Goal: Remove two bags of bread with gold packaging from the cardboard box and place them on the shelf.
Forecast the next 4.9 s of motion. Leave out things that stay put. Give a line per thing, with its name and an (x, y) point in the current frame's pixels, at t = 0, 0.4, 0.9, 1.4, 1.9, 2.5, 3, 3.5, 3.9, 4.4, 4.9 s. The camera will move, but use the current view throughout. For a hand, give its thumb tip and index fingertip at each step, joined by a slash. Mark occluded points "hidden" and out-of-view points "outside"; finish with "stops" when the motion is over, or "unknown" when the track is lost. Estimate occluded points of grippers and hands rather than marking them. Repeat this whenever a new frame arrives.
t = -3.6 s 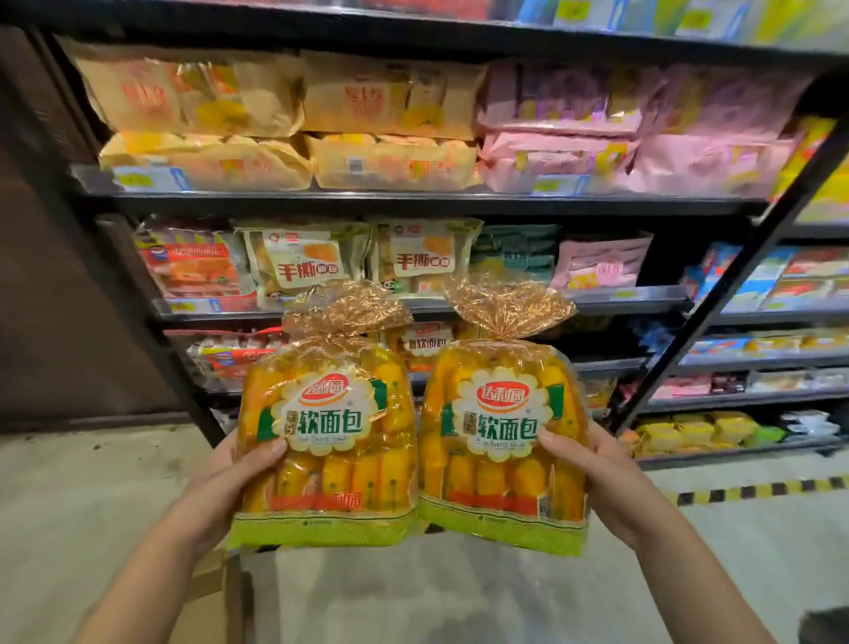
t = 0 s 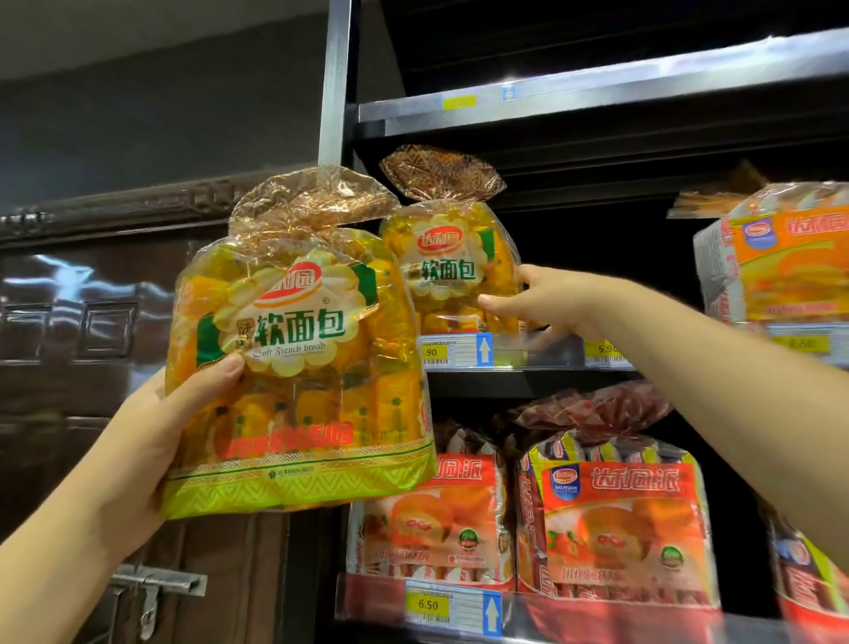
soft bread bag with gold top: (451, 266) (462, 269) (512, 310) (446, 276) (446, 276) (446, 276) (446, 276) (446, 276) (446, 276) (442, 275) (451, 276)
soft bread bag with gold top: hidden hidden hidden (552, 234) (656, 179) (637, 245) (629, 260) (627, 267) (622, 271) (615, 271) (612, 273)
right hand: (476, 303)/(493, 286) (469, 312)/(489, 305) (487, 322)/(512, 330) (641, 243)/(616, 246) (704, 229)/(718, 186) (688, 281)/(713, 223) (675, 275)/(695, 243) (678, 281)/(708, 262) (673, 291)/(707, 269) (662, 296)/(715, 283) (662, 297)/(712, 285)

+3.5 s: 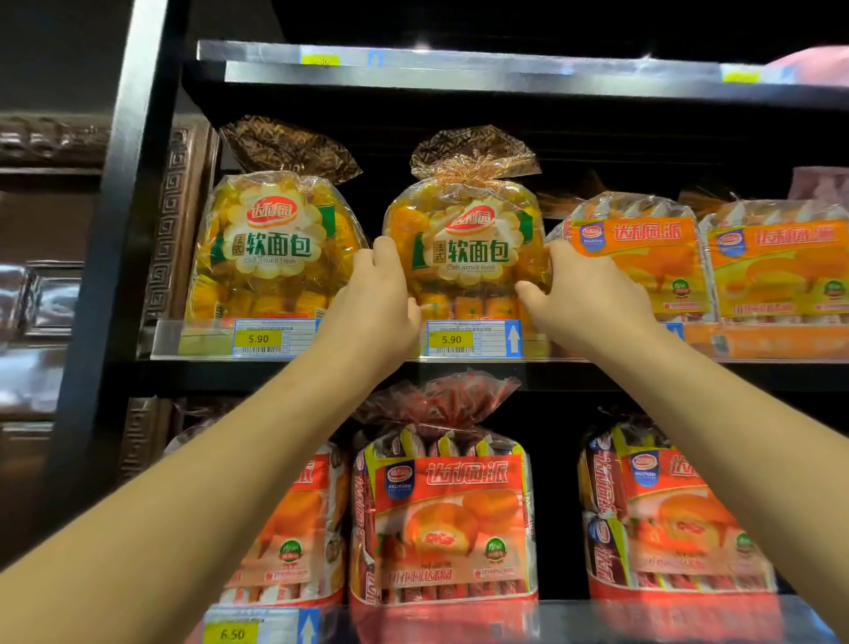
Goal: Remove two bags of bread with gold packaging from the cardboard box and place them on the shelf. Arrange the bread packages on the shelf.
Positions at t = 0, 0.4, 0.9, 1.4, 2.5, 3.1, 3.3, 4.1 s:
soft bread bag with gold top: (276, 250) (276, 250) (284, 251) (292, 253) (282, 388) hidden hidden hidden
soft bread bag with gold top: (470, 255) (464, 259) (461, 259) (459, 262) (451, 368) hidden hidden hidden
left hand: (413, 291)/(395, 256) (398, 294)/(396, 261) (285, 275)/(193, 227) (301, 284)/(211, 239) outside outside outside outside
right hand: (520, 275)/(549, 259) (517, 284)/(549, 265) (506, 288)/(553, 279) (507, 290)/(551, 281) outside outside outside outside

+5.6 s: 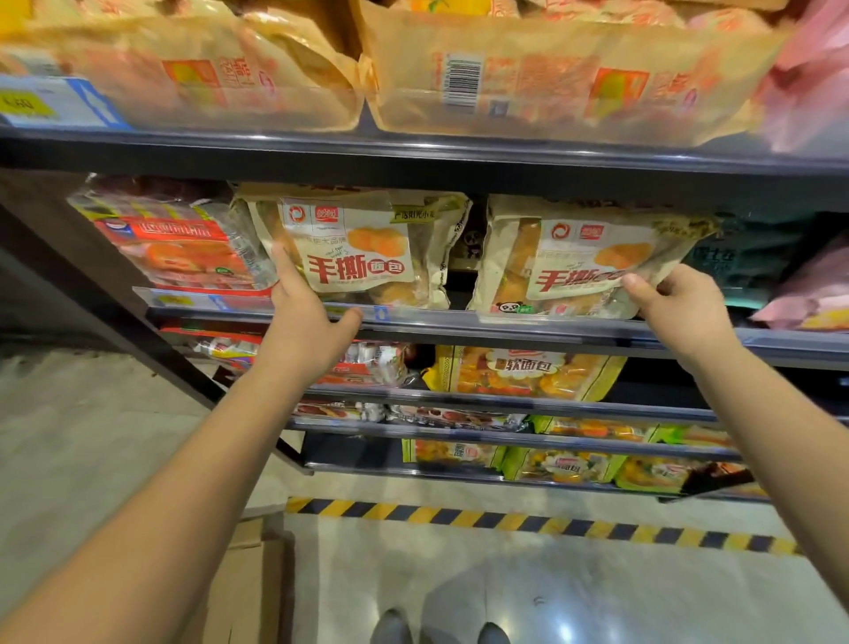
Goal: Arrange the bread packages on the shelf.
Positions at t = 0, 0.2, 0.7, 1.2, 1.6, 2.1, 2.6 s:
beige hand-torn bread pack: (358, 252) (357, 251) (354, 250) (352, 251) (330, 249) stops
beige hand-torn bread pack: (584, 262) (557, 259) (550, 258) (550, 257) (533, 264) stops
left hand: (358, 308)/(286, 241) (359, 308)/(290, 241) (351, 314)/(279, 240) (359, 324)/(296, 261) (495, 375)/(472, 325) (669, 501)/(630, 451) (520, 450)/(489, 413)
right hand: (626, 271)/(627, 286) (606, 272)/(623, 299) (594, 271)/(597, 272) (596, 287)/(620, 276) (621, 383)/(641, 331) (773, 510)/(767, 447) (641, 436)/(647, 393)

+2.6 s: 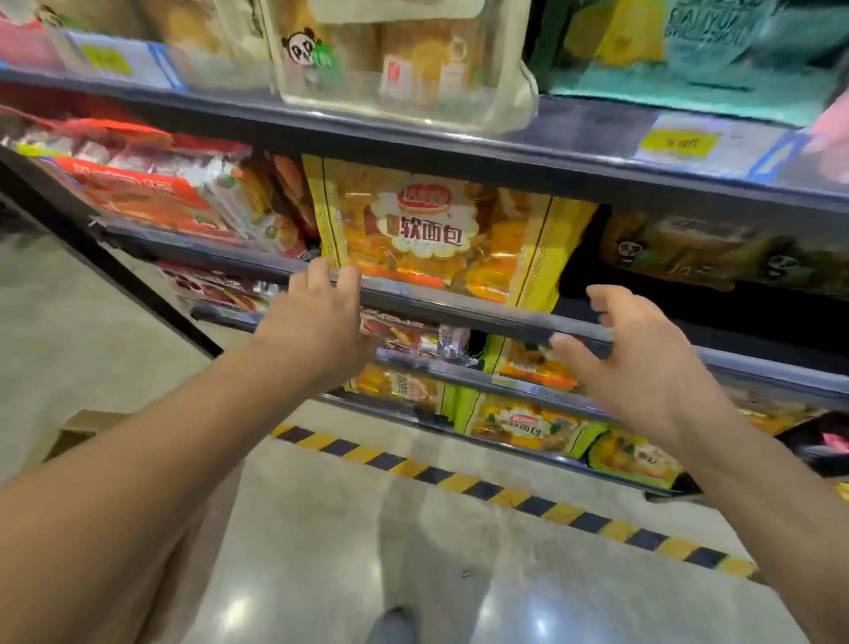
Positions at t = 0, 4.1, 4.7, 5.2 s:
brown panda-logo bread pack: (679, 247) hidden (637, 227) (637, 227)

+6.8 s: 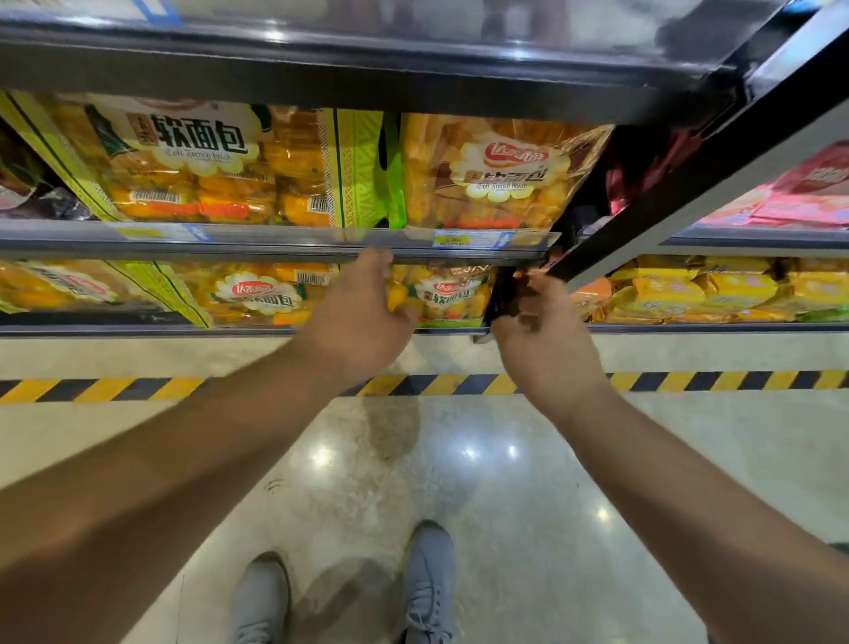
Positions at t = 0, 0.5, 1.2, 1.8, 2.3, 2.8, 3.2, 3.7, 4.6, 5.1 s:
large green-edged soft bread pack: (259, 295) (259, 295) (259, 295) (259, 295) (259, 295) (259, 295) (259, 295) (259, 295) (287, 288) (275, 292)
left hand: (414, 299)/(396, 249) (387, 358)/(390, 331) (413, 309)/(392, 293) (448, 288)/(418, 266) (419, 250)/(419, 278) (435, 278)/(409, 259) (426, 295)/(394, 258) (366, 360)/(362, 326) (217, 304)/(205, 319) (200, 307)/(188, 325)
right hand: (499, 311)/(524, 270) (449, 365)/(461, 350) (449, 306)/(474, 297) (460, 299)/(506, 264) (482, 250)/(486, 253) (491, 261)/(503, 246) (488, 274)/(499, 265) (398, 328)/(411, 311) (373, 309)/(385, 325) (359, 311)/(383, 326)

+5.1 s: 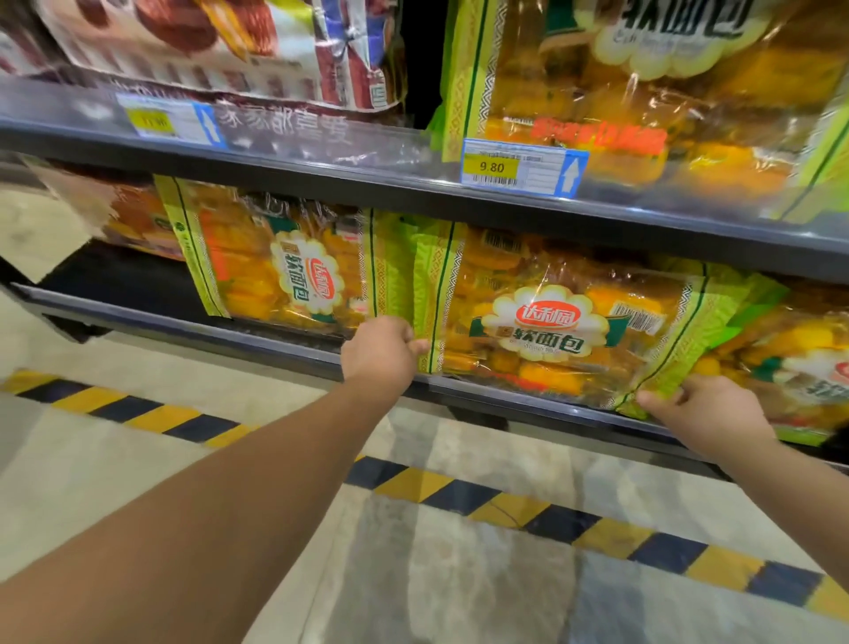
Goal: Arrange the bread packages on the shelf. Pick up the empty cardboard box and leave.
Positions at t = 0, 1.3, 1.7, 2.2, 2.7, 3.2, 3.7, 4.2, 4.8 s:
large green-edged soft bread pack: (557, 323) (511, 300) (511, 300) (511, 300) hidden hidden hidden hidden hidden
left hand: (427, 338)/(410, 354) (272, 319)/(230, 249) (302, 346)/(276, 285) (276, 297)/(258, 212) unknown
right hand: (634, 390)/(677, 419) (401, 339)/(365, 294) (389, 380)/(372, 336) (505, 257)/(468, 163) unknown

